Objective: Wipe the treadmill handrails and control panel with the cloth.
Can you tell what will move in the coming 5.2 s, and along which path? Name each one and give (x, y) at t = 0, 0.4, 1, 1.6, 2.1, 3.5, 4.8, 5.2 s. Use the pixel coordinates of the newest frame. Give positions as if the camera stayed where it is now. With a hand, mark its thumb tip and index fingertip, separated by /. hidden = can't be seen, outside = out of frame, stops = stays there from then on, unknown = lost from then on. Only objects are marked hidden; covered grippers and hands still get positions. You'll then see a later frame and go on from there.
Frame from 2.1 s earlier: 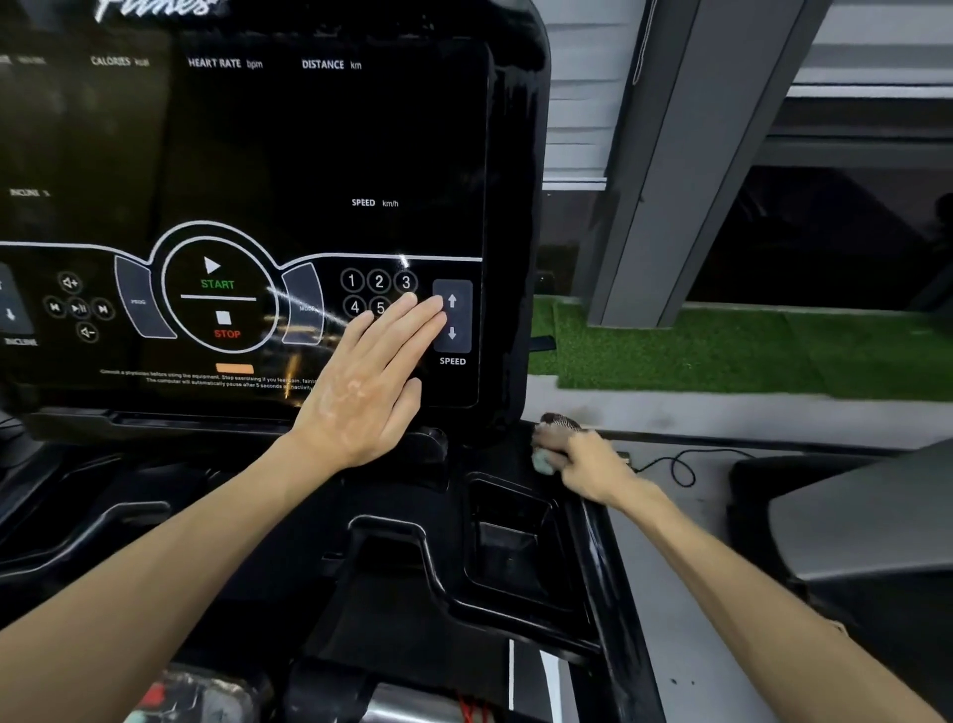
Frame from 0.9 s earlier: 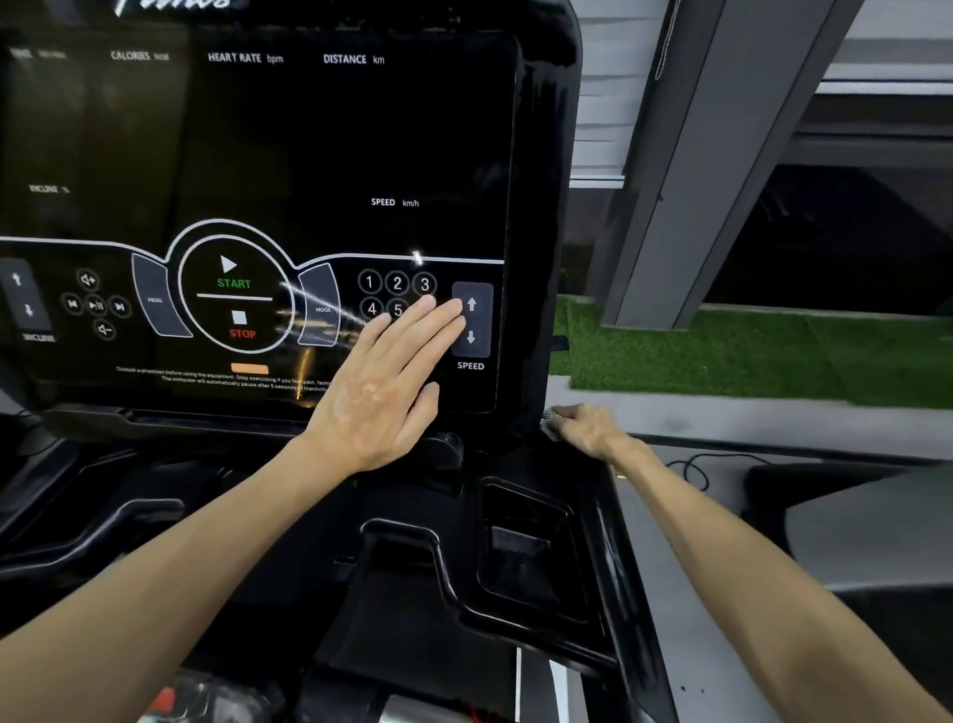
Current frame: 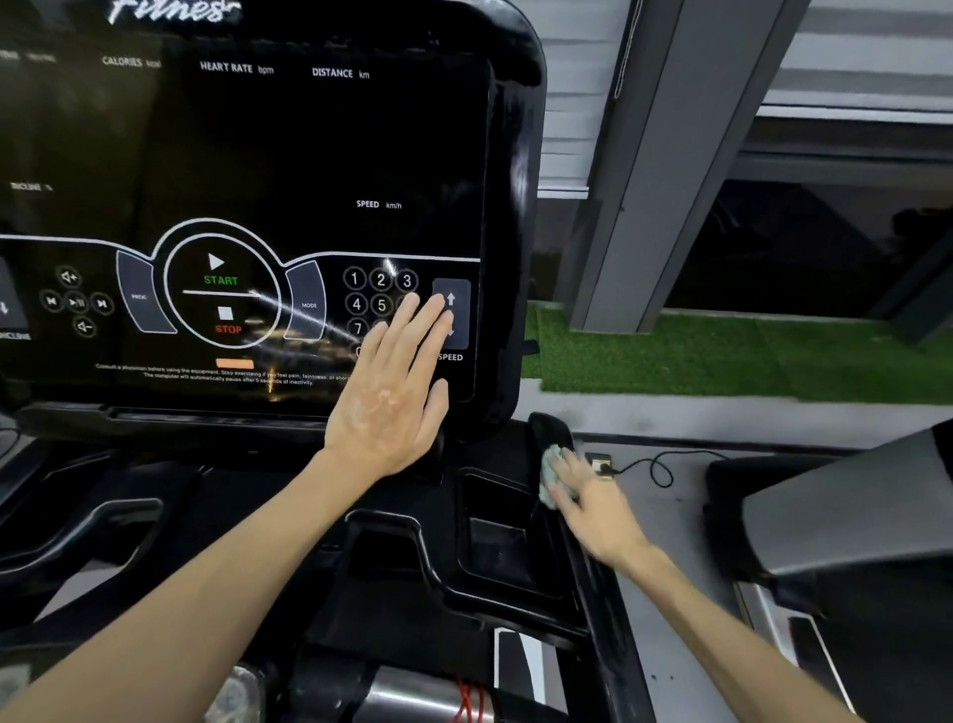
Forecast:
green cleaning cloth: (552, 476) (544, 462) (560, 499) (565, 521) (591, 592) (574, 544) (540, 614) (449, 592)
left hand: (436, 377)/(436, 310) (441, 376)/(434, 310) (455, 406)/(480, 343) (451, 403)/(478, 342) (450, 403)/(478, 345) stops
right hand: (552, 483)/(548, 452) (546, 464)/(543, 439) (562, 504)/(558, 472) (567, 533)/(563, 493) (595, 605)/(586, 558) (578, 560)/(570, 519) (557, 642)/(525, 589) (470, 614)/(435, 569)

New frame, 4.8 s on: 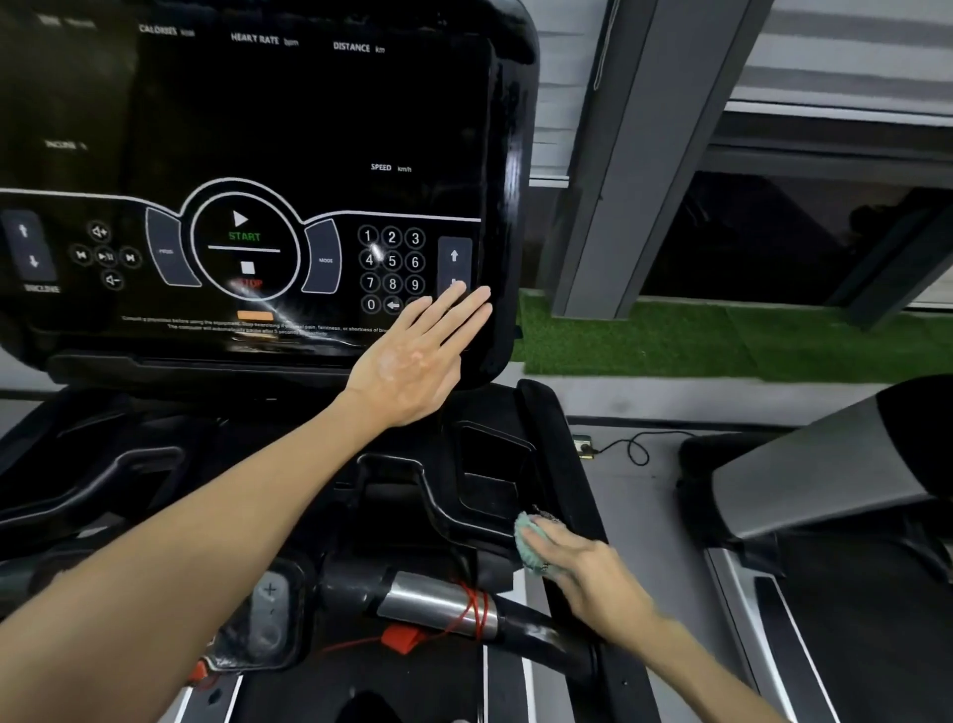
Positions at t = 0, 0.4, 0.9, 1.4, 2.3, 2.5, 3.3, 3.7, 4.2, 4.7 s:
green cleaning cloth: (530, 541) (450, 523) (433, 488) (463, 511) (571, 535) (516, 496) (290, 455) (215, 489) (245, 451) (295, 492)
left hand: (451, 355)/(480, 298) (447, 358)/(478, 303) (430, 354)/(456, 302) (426, 353)/(452, 301) (427, 355)/(450, 304) (425, 353)/(452, 301) (214, 335)/(234, 277) stops
right hand: (545, 564)/(517, 521) (469, 541)/(437, 503) (434, 498)/(426, 453) (467, 521)/(455, 477) (602, 571)/(552, 522) (523, 511)/(508, 470) (294, 466)/(287, 440) (219, 501)/(201, 480) (251, 460)/(232, 440) (300, 506)/(276, 509)

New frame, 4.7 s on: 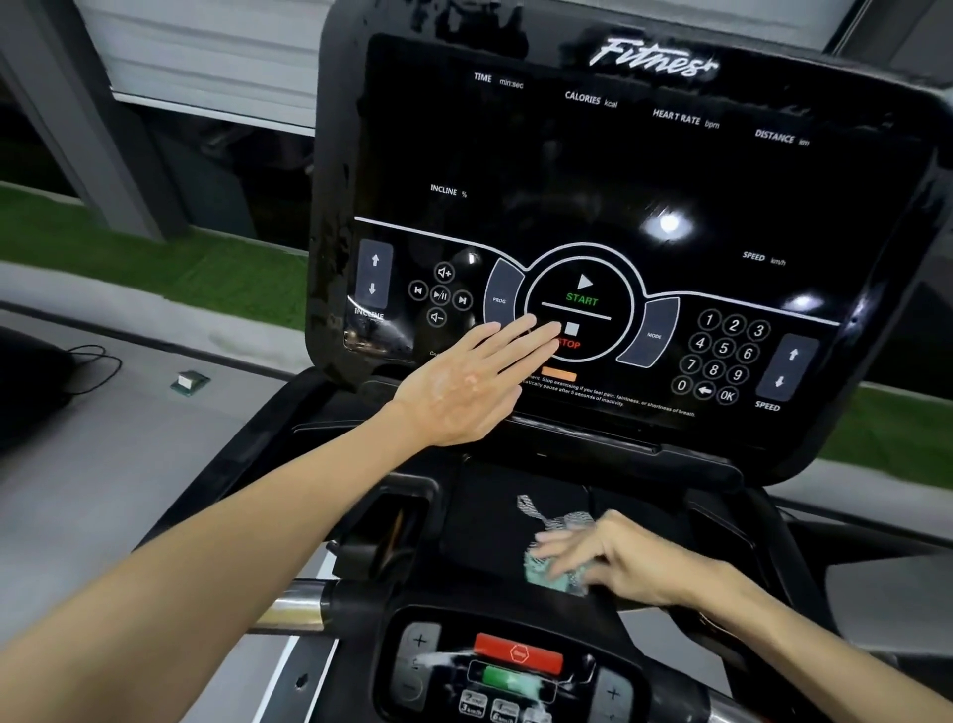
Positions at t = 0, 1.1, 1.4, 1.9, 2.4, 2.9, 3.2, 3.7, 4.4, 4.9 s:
green cleaning cloth: (555, 555) (511, 503) (567, 514) (624, 453) (733, 529) (730, 624) (788, 656) (846, 627) outside outside
left hand: (515, 383)/(546, 332) (513, 385)/(546, 332) (512, 385)/(546, 333) (558, 392)/(592, 341) (677, 433)/(714, 384) (677, 437)/(706, 386) (676, 438)/(701, 387) (852, 579)/(836, 543) (746, 676)/(761, 641) outside/(616, 623)
right hand: (561, 571)/(535, 568) (531, 507)/(499, 493) (616, 543)/(561, 516) (638, 475)/(605, 457) (761, 560)/(730, 513) (748, 637)/(715, 600) (816, 672)/(772, 635) (879, 611)/(821, 570) outside outside

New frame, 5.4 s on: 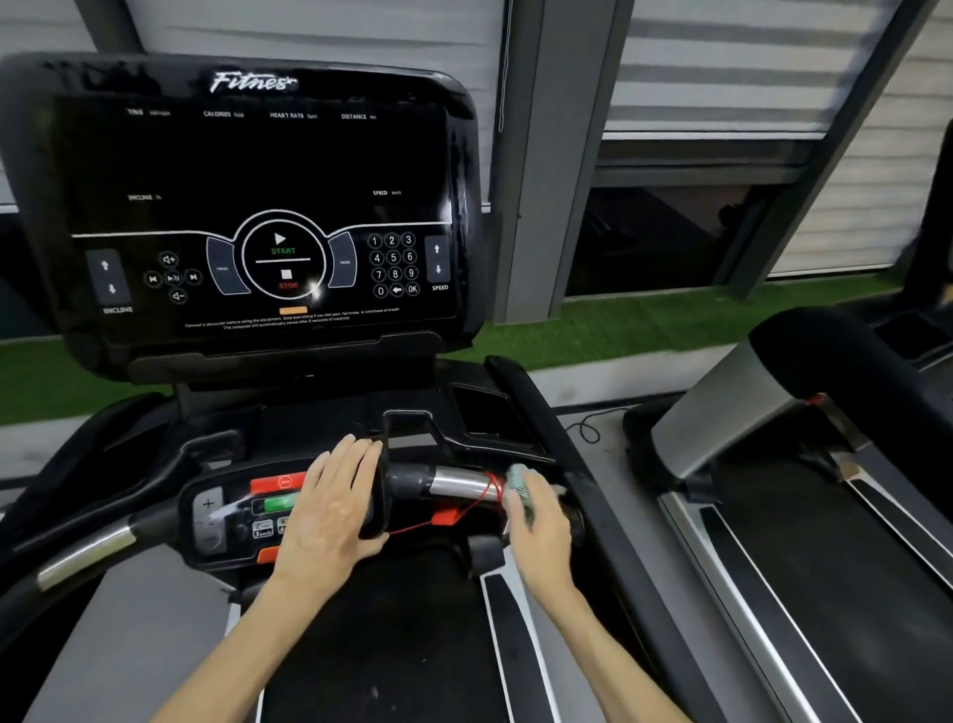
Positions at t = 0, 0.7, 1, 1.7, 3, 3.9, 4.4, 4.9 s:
green cleaning cloth: (520, 486) (530, 505) (522, 491) (508, 498) (420, 474) (400, 475) (401, 466) (398, 482)
right hand: (510, 493)/(516, 468) (543, 528)/(538, 485) (521, 505)/(515, 469) (519, 511)/(504, 471) (425, 483)/(409, 465) (405, 473)/(391, 469) (400, 454)/(397, 477) (400, 494)/(385, 470)

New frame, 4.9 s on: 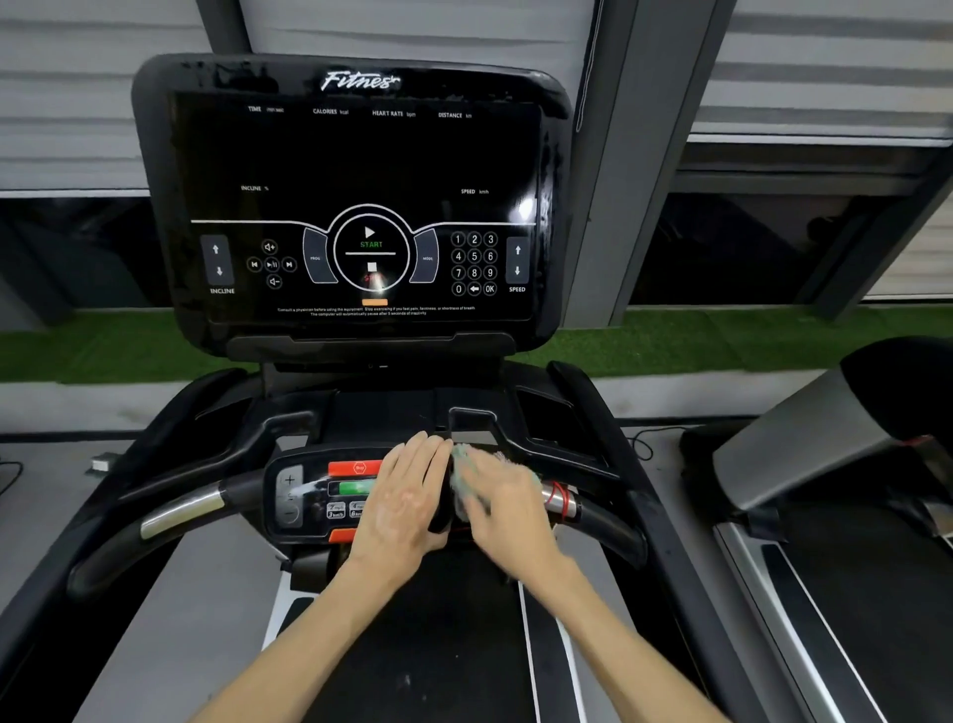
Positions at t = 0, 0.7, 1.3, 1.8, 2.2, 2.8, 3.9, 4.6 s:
green cleaning cloth: (465, 477) (550, 503) (514, 471) (491, 458) (500, 480) (535, 490) (595, 519) (489, 485)
right hand: (466, 489)/(453, 463) (559, 501)/(544, 466) (517, 457)/(521, 485) (491, 447)/(506, 469) (496, 510)/(487, 466) (541, 501)/(527, 463) (596, 531)/(585, 487) (508, 509)/(471, 478)

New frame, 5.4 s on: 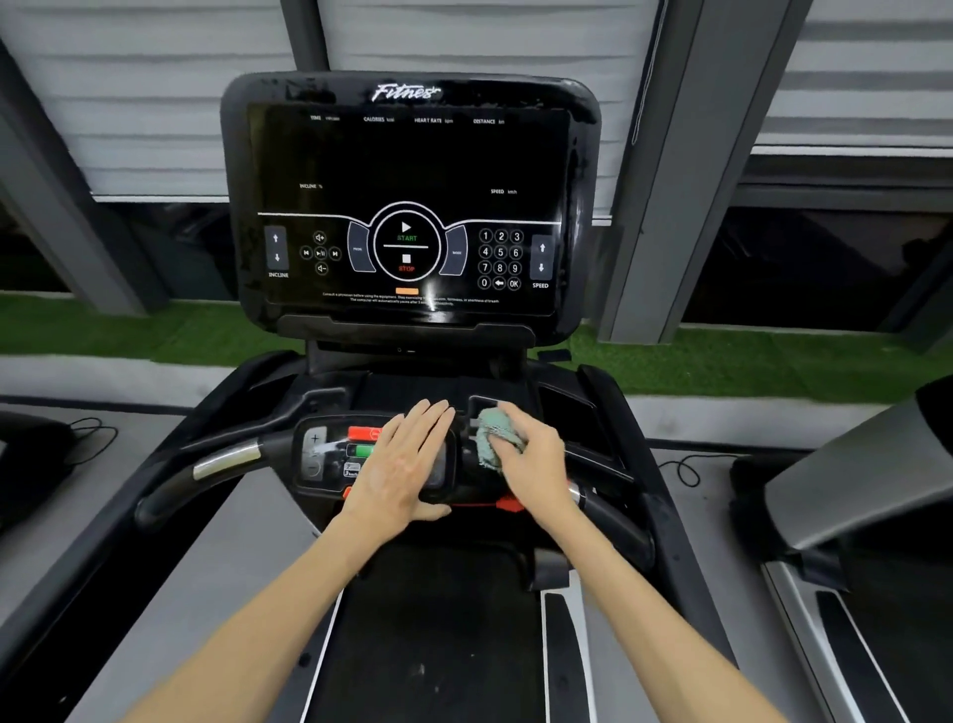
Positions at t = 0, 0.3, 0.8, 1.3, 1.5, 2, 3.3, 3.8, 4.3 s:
green cleaning cloth: (494, 437) (454, 429) (445, 490) (435, 490) (433, 481) (427, 473) (414, 433) (414, 440) (403, 435)
left hand: (445, 526)/(441, 417) (372, 518)/(354, 405) (324, 520)/(306, 420) (327, 517)/(322, 416) (335, 503)/(323, 406) (335, 506)/(321, 407) (321, 481)/(301, 422) stops
right hand: (494, 438)/(499, 400) (468, 445)/(451, 403) (471, 544)/(432, 486) (464, 535)/(427, 474) (458, 525)/(423, 467) (443, 504)/(419, 451) (453, 465)/(406, 417) (444, 479)/(398, 432) (428, 474)/(384, 430)

